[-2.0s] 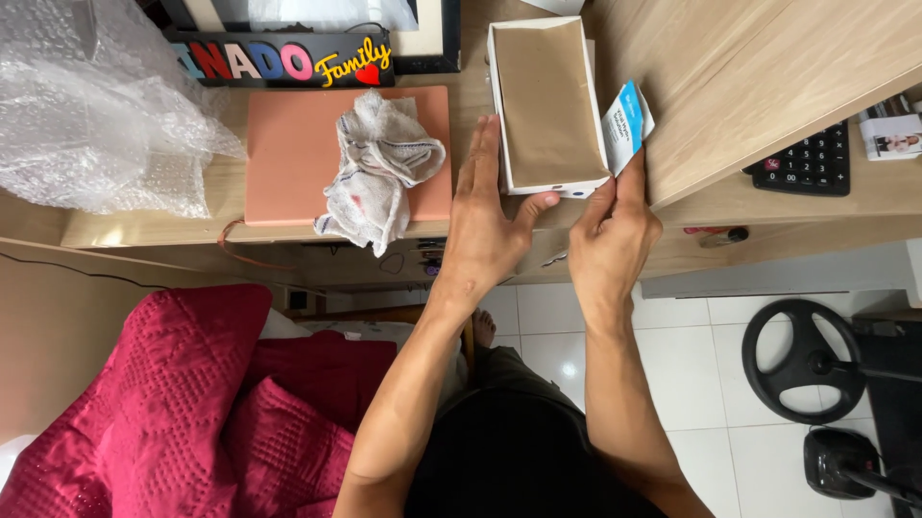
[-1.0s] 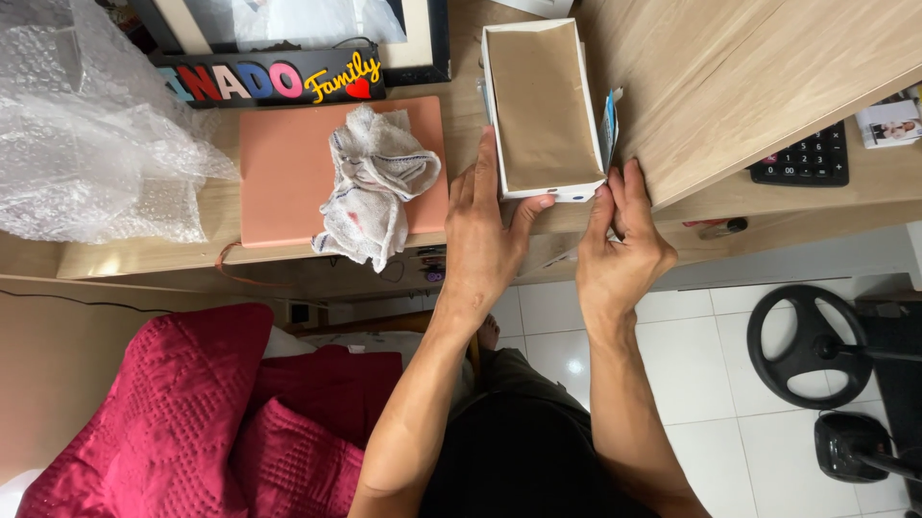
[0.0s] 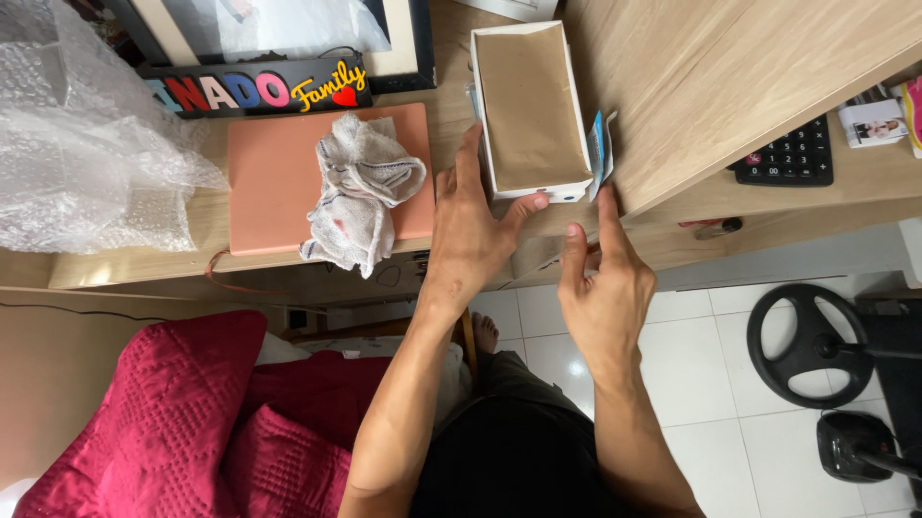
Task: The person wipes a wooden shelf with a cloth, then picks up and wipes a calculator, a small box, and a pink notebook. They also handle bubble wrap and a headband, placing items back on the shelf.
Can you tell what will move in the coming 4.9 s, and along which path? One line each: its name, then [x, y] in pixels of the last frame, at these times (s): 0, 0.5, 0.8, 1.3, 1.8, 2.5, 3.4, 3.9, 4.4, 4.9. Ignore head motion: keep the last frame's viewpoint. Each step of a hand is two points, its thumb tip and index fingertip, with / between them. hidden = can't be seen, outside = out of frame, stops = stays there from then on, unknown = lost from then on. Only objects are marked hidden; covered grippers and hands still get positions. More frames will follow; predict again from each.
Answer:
white phone box with brown paper lining: [530, 111] [543, 108] [545, 110] [540, 121] [550, 171] [581, 212] [605, 278] [642, 313] [799, 325] outside
blue and white packet: [601, 150] [601, 150] [601, 150] [601, 150] [601, 150] [601, 150] [615, 138] [600, 149] [737, 276] [857, 179]
left hand: [551, 200]/[475, 125] [557, 195]/[487, 126] [492, 63]/[454, 47] [505, 49]/[500, 48] [516, 97]/[497, 75] [591, 128]/[608, 89] [597, 132]/[612, 120] [595, 139]/[603, 95] [720, 270]/[725, 264] [822, 177]/[870, 143]
right hand: [580, 230]/[604, 196] [585, 235]/[607, 199] [576, 243]/[595, 211] [531, 240]/[606, 194] [567, 267]/[617, 227] [612, 261]/[592, 234] [667, 339]/[637, 276] [726, 381]/[682, 315] [891, 411]/[857, 328] outside

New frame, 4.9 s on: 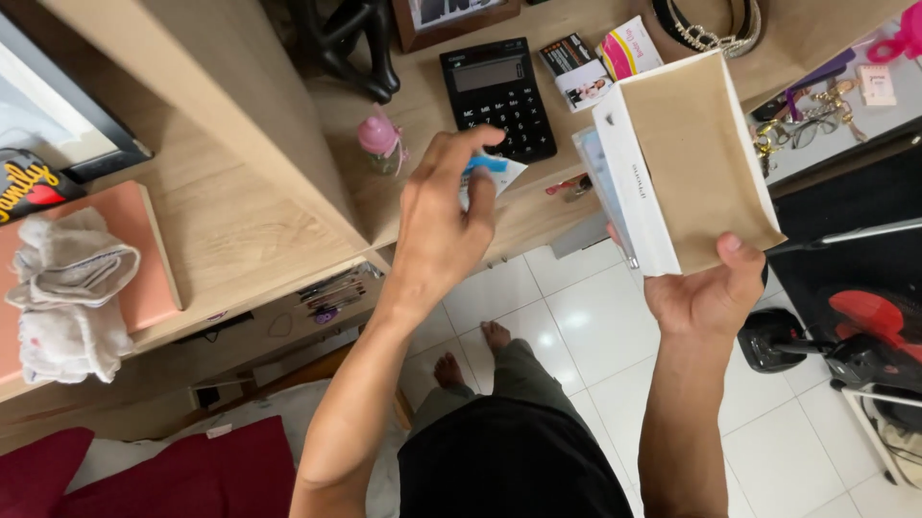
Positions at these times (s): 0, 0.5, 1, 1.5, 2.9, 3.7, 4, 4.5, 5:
white phone box with brown paper lining: [684, 165] [713, 49] [717, 42] [706, 37] [457, 118] [487, 112] [402, 186] stops
blue and white packet: [493, 173] hidden hidden hidden [465, 288] [489, 108] [491, 108] [468, 140] [468, 140]
black calculator: [498, 101] [502, 100] [529, 92] [547, 76] [538, 101] stops
left hand: [475, 175]/[498, 135] [481, 153]/[473, 111] [517, 138]/[493, 98] [540, 133]/[508, 87] [477, 220]/[430, 184] [451, 39]/[449, 38] [459, 51]/[445, 53] [452, 162]/[475, 118] [310, 343]/[315, 312]
right hand: [719, 238]/[710, 162] [743, 142]/[716, 72] [764, 131]/[719, 65] [759, 120]/[714, 54] [498, 166]/[525, 142] [495, 190]/[525, 194] [500, 196]/[545, 130] [514, 183]/[531, 149] [402, 304]/[366, 319]

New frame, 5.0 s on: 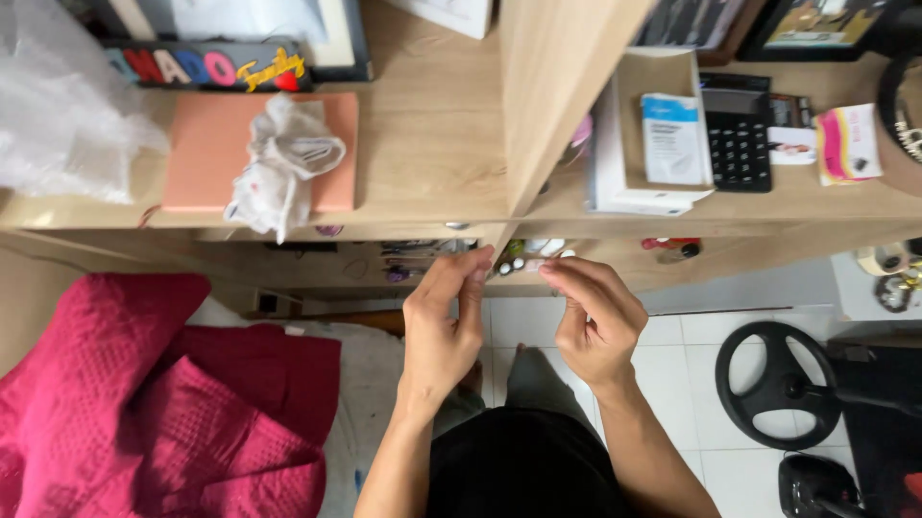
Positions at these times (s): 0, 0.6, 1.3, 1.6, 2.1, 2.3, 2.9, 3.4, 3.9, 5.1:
white cloth: [285, 164] [289, 143] [446, 142] [430, 73] [424, 130] [432, 93] [456, 102] [450, 163] [461, 97] [530, 31]
left hand: [474, 270]/[493, 246] [331, 159]/[274, 109] [473, 171]/[474, 125] [453, 82]/[451, 48] [449, 146]/[446, 112] [466, 106]/[459, 75] [483, 121]/[490, 87] [464, 199]/[474, 163] [463, 116]/[486, 85] outside
right hand: [569, 268]/[537, 268] [458, 252]/[442, 245] [453, 190]/[475, 141] [454, 188]/[477, 142] [460, 200]/[487, 143] [463, 203]/[487, 146] [458, 205]/[487, 145] [459, 208]/[488, 145] [457, 229]/[473, 184] [542, 206]/[569, 164]

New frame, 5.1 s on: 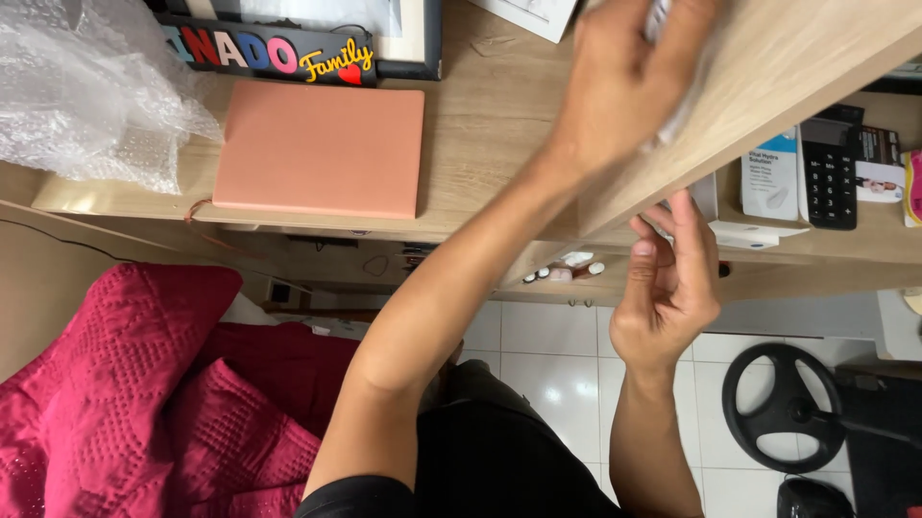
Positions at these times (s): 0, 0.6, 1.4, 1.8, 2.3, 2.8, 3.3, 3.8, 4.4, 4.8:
white cloth: [666, 50] outside [481, 81] [471, 95] [490, 195] [216, 241] [196, 139] [349, 138] [96, 185] [180, 158]
left hand: outside outside [515, 86]/[508, 50] [496, 103]/[489, 73] [522, 213]/[530, 179] [221, 254]/[195, 208] [196, 171]/[174, 119] [398, 184]/[385, 117] [91, 215]/[84, 163] [178, 187]/[174, 135]
right hand: [646, 239]/[683, 197] [637, 249]/[669, 201] [614, 262]/[646, 231] [558, 260]/[571, 227] [549, 261]/[557, 224] [437, 237]/[437, 198] [376, 226]/[374, 165] [371, 227]/[407, 121] [323, 247]/[323, 155] [307, 234]/[288, 172]

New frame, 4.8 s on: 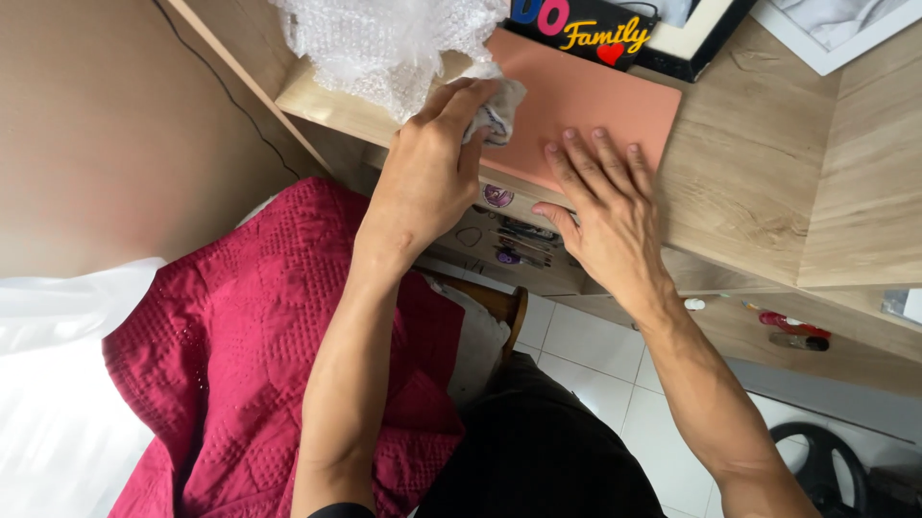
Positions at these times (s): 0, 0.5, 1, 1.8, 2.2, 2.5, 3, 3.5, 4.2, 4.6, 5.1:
white cloth: [487, 107] [446, 104] [455, 105] [475, 106] [536, 113] [482, 97] [526, 122] [508, 104] [496, 138] stops
pink notebook: [569, 115] [569, 115] [573, 121] [673, 179] [707, 186] [714, 203] [689, 220] [764, 218] [755, 193] [754, 171] [755, 167]
left hand: [472, 134]/[493, 82] [445, 136]/[468, 83] [447, 140]/[475, 89] [501, 119]/[496, 65] [530, 162]/[589, 100] [493, 127]/[515, 66] [543, 153]/[568, 109] [528, 123]/[540, 83] [652, 267]/[650, 216] [650, 215]/[675, 203] [652, 236]/[683, 210]
right hand: [531, 207]/[548, 143] [541, 201]/[555, 153] [558, 193]/[591, 157] [687, 244]/[706, 214] [753, 246]/[753, 228] [768, 270]/[768, 268] [738, 275]/[716, 252] [754, 269]/[721, 237] [707, 297]/[720, 200] [709, 262]/[728, 171] [703, 257]/[709, 196]

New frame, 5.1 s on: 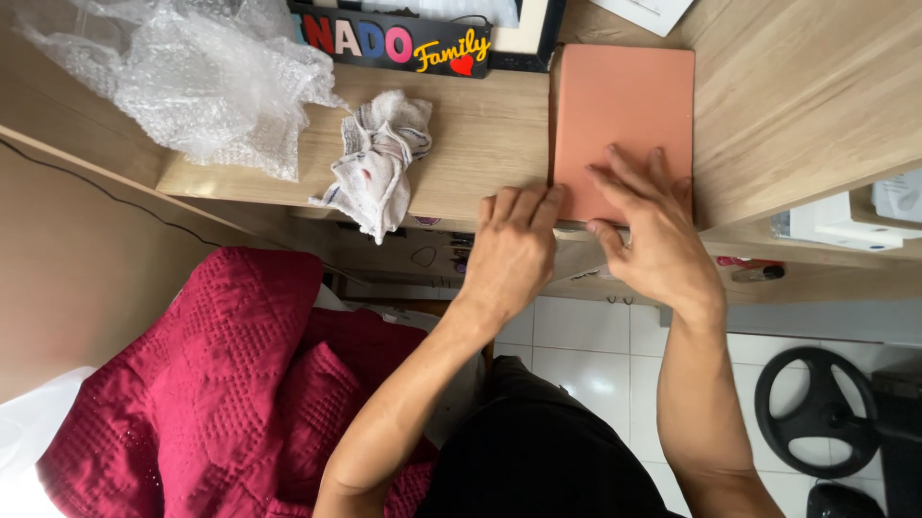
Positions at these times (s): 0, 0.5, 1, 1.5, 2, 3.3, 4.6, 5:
bubble wrap: [205, 79] [205, 79] [200, 91] [175, 109] [221, 92] [200, 75] [188, 83] [228, 70]
left hand: [540, 224]/[558, 192] [254, 118]/[180, 87] [259, 100]/[99, 95] [135, 129]/outside [284, 127]/[143, 100] [261, 82]/[94, 67] [265, 96]/[63, 109] [284, 86]/[126, 75]
right hand: [596, 229]/[586, 172] [523, 219]/[535, 158] [292, 91]/outside [247, 74]/outside [268, 69]/[255, 27] unknown

